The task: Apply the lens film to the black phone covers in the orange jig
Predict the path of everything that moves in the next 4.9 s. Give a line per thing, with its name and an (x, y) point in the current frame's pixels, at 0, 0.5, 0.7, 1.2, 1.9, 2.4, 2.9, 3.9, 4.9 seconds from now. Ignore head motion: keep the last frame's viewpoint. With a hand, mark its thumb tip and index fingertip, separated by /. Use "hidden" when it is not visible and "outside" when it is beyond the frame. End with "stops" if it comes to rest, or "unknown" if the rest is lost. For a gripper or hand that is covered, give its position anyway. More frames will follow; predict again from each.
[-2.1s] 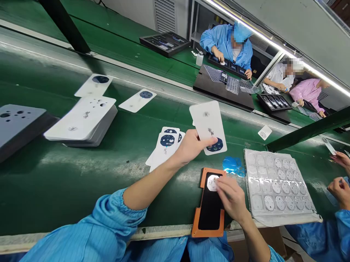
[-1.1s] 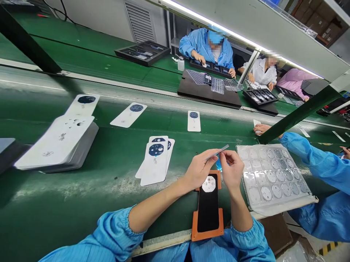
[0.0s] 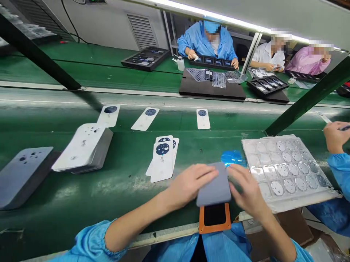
white phone back cover with grey reverse: (214, 185) (217, 196) (217, 197) (215, 197) (216, 198) (242, 175) (244, 170) (215, 139) (255, 118)
white phone back cover with grey reverse: (203, 119) (203, 119) (203, 119) (203, 119) (203, 119) (203, 119) (203, 119) (203, 119) (221, 118)
left hand: (206, 180)/(217, 172) (206, 192)/(216, 187) (204, 193)/(212, 183) (205, 200)/(211, 183) (202, 200)/(211, 180) (232, 181)/(234, 181) (223, 173)/(226, 175) (217, 159)/(219, 154) (212, 148)/(212, 151)
right hand: (235, 178)/(230, 168) (228, 192)/(217, 185) (227, 190)/(215, 183) (226, 193)/(215, 179) (227, 196)/(216, 186) (243, 177)/(245, 172) (242, 172)/(242, 170) (222, 160)/(222, 162) unknown

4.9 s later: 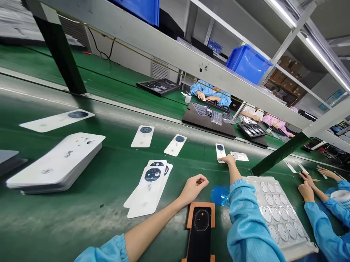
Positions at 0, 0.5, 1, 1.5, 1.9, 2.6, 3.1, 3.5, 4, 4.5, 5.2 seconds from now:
white phone back cover with grey reverse: (221, 153) (221, 152) (218, 159) (213, 170) (204, 163) (191, 155) (198, 159) (214, 176) (219, 180) (221, 187) (212, 172)
round white camera lens piece: hidden hidden hidden hidden (270, 213) (204, 214) (202, 219) (204, 219) stops
left hand: (209, 181)/(207, 184) (205, 168)/(205, 172) (196, 158)/(197, 159) (209, 177)/(207, 179) (208, 170)/(203, 170) (202, 160)/(199, 158) (207, 166)/(205, 168) (218, 181)/(220, 186) (219, 185)/(224, 177) (217, 193)/(224, 176) (211, 175)/(213, 175)

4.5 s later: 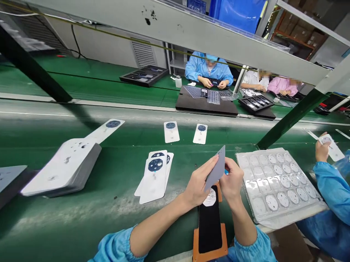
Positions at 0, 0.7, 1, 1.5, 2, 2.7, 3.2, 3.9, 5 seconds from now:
white phone back cover with grey reverse: (215, 169) (203, 154) (183, 153) (212, 217) (211, 222) (212, 225) (248, 181) (246, 172) (247, 124)
white phone back cover with grey reverse: (200, 133) (200, 133) (200, 133) (200, 133) (200, 133) (200, 133) (200, 133) (200, 133) (218, 130)
left hand: (214, 175)/(219, 157) (204, 159)/(209, 157) (189, 161)/(195, 161) (202, 213)/(211, 203) (201, 221)/(205, 202) (201, 228)/(207, 207) (217, 194)/(218, 189) (216, 177)/(217, 182) (202, 161)/(204, 160)
right hand: (220, 163)/(216, 161) (228, 163)/(227, 166) (239, 173)/(240, 177) (223, 208)/(213, 200) (222, 212)/(211, 198) (223, 221)/(212, 203) (239, 193)/(232, 184) (227, 180)/(227, 175) (222, 131)/(225, 130)

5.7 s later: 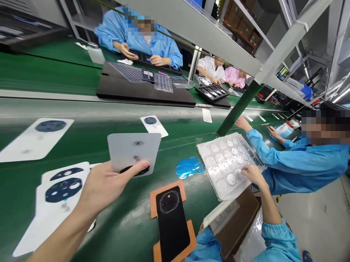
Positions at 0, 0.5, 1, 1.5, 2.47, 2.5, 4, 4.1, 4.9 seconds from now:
white phone back cover with grey reverse: (134, 153) (124, 150) (100, 148) (145, 164) (160, 162) (158, 162) (175, 224) stops
round white camera lens piece: (240, 173) (233, 179) (165, 205) (159, 208) (159, 208) (159, 208) hidden hidden hidden
left hand: (146, 161)/(141, 161) (134, 152)/(136, 152) (127, 157)/(127, 158) (153, 167)/(165, 163) (155, 171)/(166, 161) (154, 169)/(166, 162) (155, 223)/(166, 208) (155, 224)/(165, 207) (157, 233)/(166, 212)
right hand: (241, 171)/(241, 172) (236, 181)/(233, 175) (180, 209)/(160, 213) (168, 170)/(167, 168) (170, 160)/(170, 164) (171, 160)/(171, 163) (185, 206)/(171, 205) (185, 206)/(170, 204) (190, 217)/(174, 207)

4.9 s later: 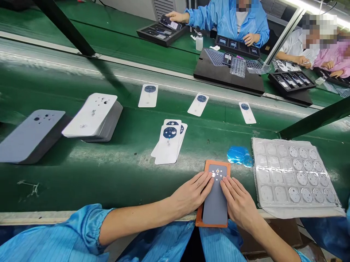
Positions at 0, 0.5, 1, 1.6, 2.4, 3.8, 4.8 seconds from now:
white phone back cover with grey reverse: (215, 195) (216, 193) (254, 173) (262, 177) (216, 123) (252, 113) (252, 113)
white phone back cover with grey reverse: (247, 113) (247, 113) (247, 113) (247, 113) (247, 113) (266, 109) (210, 116)
left hand: (204, 191)/(214, 181) (205, 201)/(216, 184) (245, 189)/(249, 189) (235, 185)/(243, 190) (213, 141)/(213, 140) (216, 136)/(217, 138) (213, 125)/(213, 122)
right hand: (230, 199)/(220, 182) (230, 199)/(220, 186) (255, 176)/(247, 165) (253, 180)/(254, 175) (233, 166)/(238, 154) (267, 112)/(270, 113) (294, 200)/(298, 192)

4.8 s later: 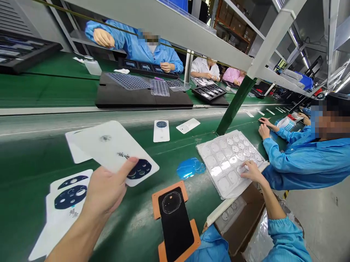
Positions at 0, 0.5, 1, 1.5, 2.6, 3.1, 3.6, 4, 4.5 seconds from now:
white phone back cover with grey reverse: (118, 151) (87, 156) (87, 155) (144, 167) (104, 167) (173, 226) stops
round white camera lens piece: (242, 170) (167, 200) (159, 209) (157, 211) (157, 211) hidden hidden hidden hidden
left hand: (135, 157)/(136, 153) (113, 159)/(119, 152) (114, 160)/(122, 153) (147, 170)/(163, 161) (121, 171)/(140, 172) (162, 226)/(174, 209) (161, 222)/(169, 209) (164, 236)/(170, 209) (165, 239)/(170, 214)
right hand: (243, 175)/(243, 167) (185, 199)/(173, 199) (173, 212)/(162, 211) (163, 165)/(162, 166) (200, 162)/(202, 166) (187, 205)/(174, 203) (187, 204)/(172, 202) (191, 212)/(173, 202) (191, 219)/(175, 207)

